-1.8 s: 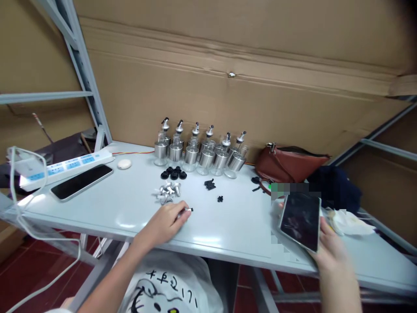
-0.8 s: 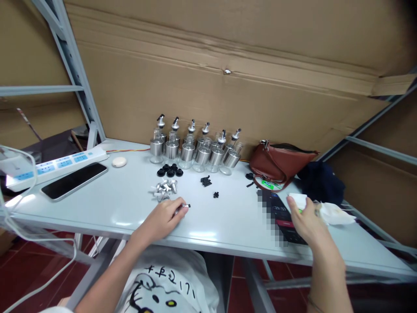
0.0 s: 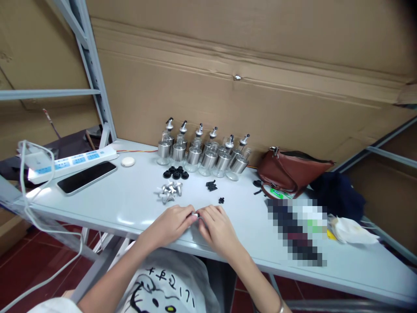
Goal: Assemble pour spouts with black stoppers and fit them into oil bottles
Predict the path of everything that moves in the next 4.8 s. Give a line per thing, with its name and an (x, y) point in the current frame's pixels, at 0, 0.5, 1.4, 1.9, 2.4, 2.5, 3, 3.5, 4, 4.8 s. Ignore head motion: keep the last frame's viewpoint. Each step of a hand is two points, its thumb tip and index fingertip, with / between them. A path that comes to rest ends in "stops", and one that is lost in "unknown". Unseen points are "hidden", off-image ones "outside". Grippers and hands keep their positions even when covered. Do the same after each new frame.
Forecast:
silver pour spout: (194, 215) (196, 218) (199, 218) (200, 220) (194, 238) (195, 239) (205, 236) (202, 220) (206, 220) (211, 228)
small black spout cap: (198, 215) hidden hidden hidden hidden hidden hidden hidden (202, 207) hidden
left hand: (197, 217)/(193, 222) (199, 218)/(196, 222) (198, 218)/(199, 218) (198, 220)/(201, 218) (208, 226)/(198, 239) (209, 228)/(197, 242) (212, 235)/(207, 246) (207, 225)/(208, 221) (200, 212)/(198, 220) (200, 223)/(203, 226)
right hand: (200, 219)/(196, 218) (205, 220)/(202, 225) (209, 221)/(206, 226) (205, 220)/(199, 224) (209, 227)/(207, 241) (209, 231)/(207, 243) (216, 227)/(215, 241) (216, 222)/(211, 226) (208, 224)/(203, 217) (214, 223)/(206, 230)

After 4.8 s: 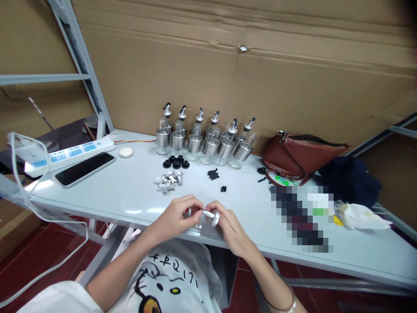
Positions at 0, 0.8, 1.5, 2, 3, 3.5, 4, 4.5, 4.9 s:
silver pour spout: (212, 217) (212, 218) (213, 224) (212, 218) (208, 221) (209, 222) (223, 232) (237, 198) (233, 197)
small black spout cap: hidden hidden hidden hidden hidden hidden (199, 220) (204, 216) (202, 204)
left hand: (200, 212)/(204, 215) (200, 216)/(202, 222) (198, 219)/(197, 226) (199, 216)/(195, 225) (194, 222)/(193, 227) (198, 223)/(195, 229) (197, 222)/(194, 226) (199, 218)/(190, 222) (172, 181)/(169, 188)
right hand: (216, 212)/(207, 219) (203, 216)/(208, 222) (205, 227)/(214, 232) (210, 221)/(207, 220) (212, 219)/(207, 221) (213, 222)/(207, 223) (227, 225)/(222, 231) (237, 200)/(232, 192) (235, 201)/(234, 191)

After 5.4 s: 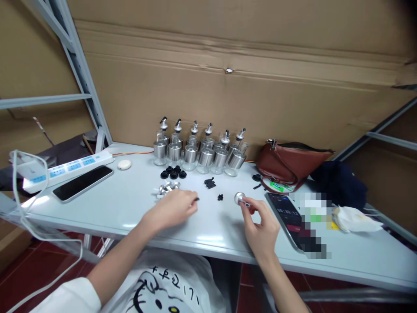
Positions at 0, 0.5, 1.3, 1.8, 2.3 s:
silver pour spout: (240, 199) (236, 203) (237, 203) (234, 200) (196, 164)
small black spout cap: (197, 199) (211, 200) (216, 195) stops
left hand: (191, 200)/(189, 208) (207, 202)/(204, 203) (214, 194)/(217, 195) (213, 201)/(223, 188) (196, 171)/(197, 163)

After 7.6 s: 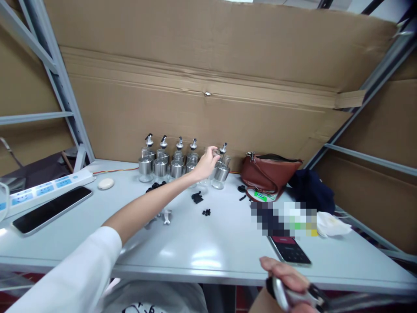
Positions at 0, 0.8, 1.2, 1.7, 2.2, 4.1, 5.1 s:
glass oil bottle with steel sleeve: (209, 171) (209, 172) (206, 163) stops
silver pour spout with black stopper: (290, 296) (249, 276) (245, 273) (231, 265) (192, 223) (185, 234) (193, 219)
black spout lever: (317, 296) (262, 268) (257, 265) (241, 260) (195, 214) hidden hidden
small black spout cap: hidden hidden hidden hidden hidden (185, 221) (188, 210)
left hand: (218, 156)/(218, 150) (215, 158)/(219, 150) (201, 172)/(202, 154) (191, 167)/(193, 156) (187, 221)/(188, 218) unknown
right hand: (297, 296)/(275, 276) (262, 278)/(243, 268) (256, 275)/(238, 265) (234, 262)/(225, 250) (193, 219)/(187, 223) (178, 233)/(183, 239) (189, 222)/(193, 215)

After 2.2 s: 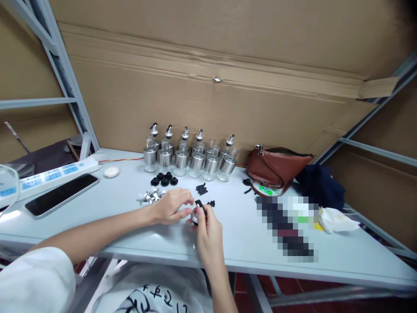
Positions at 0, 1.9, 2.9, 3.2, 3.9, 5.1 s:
silver pour spout with black stopper: (197, 214) (190, 223) (198, 210) (198, 210) (198, 216) (212, 218)
small black spout cap: hidden (189, 211) (193, 201) (191, 202) (190, 207) (188, 190)
right hand: (198, 210)/(192, 214) (183, 222)/(187, 229) (194, 213)/(197, 206) (196, 212)/(197, 204) (194, 216)/(193, 214) (211, 213)/(207, 214)

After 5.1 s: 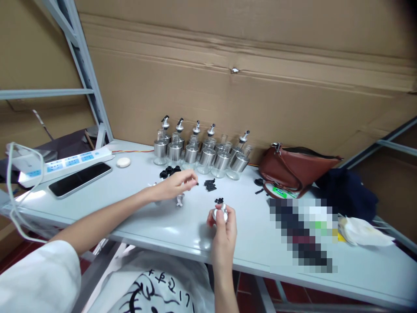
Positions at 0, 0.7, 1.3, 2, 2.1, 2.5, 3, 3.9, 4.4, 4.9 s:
silver pour spout with black stopper: (220, 214) (230, 219) (230, 218) stops
small black spout cap: (197, 183) (213, 201) (216, 197) hidden hidden hidden hidden hidden hidden hidden
left hand: (195, 181)/(194, 186) (208, 207)/(209, 204) (210, 192)/(215, 195) (213, 191)/(217, 195) (213, 190)/(217, 194) (213, 189)/(218, 193) (207, 197)/(212, 199) (218, 205)/(224, 203) stops
right hand: (219, 209)/(216, 210) (235, 215)/(228, 214) stops

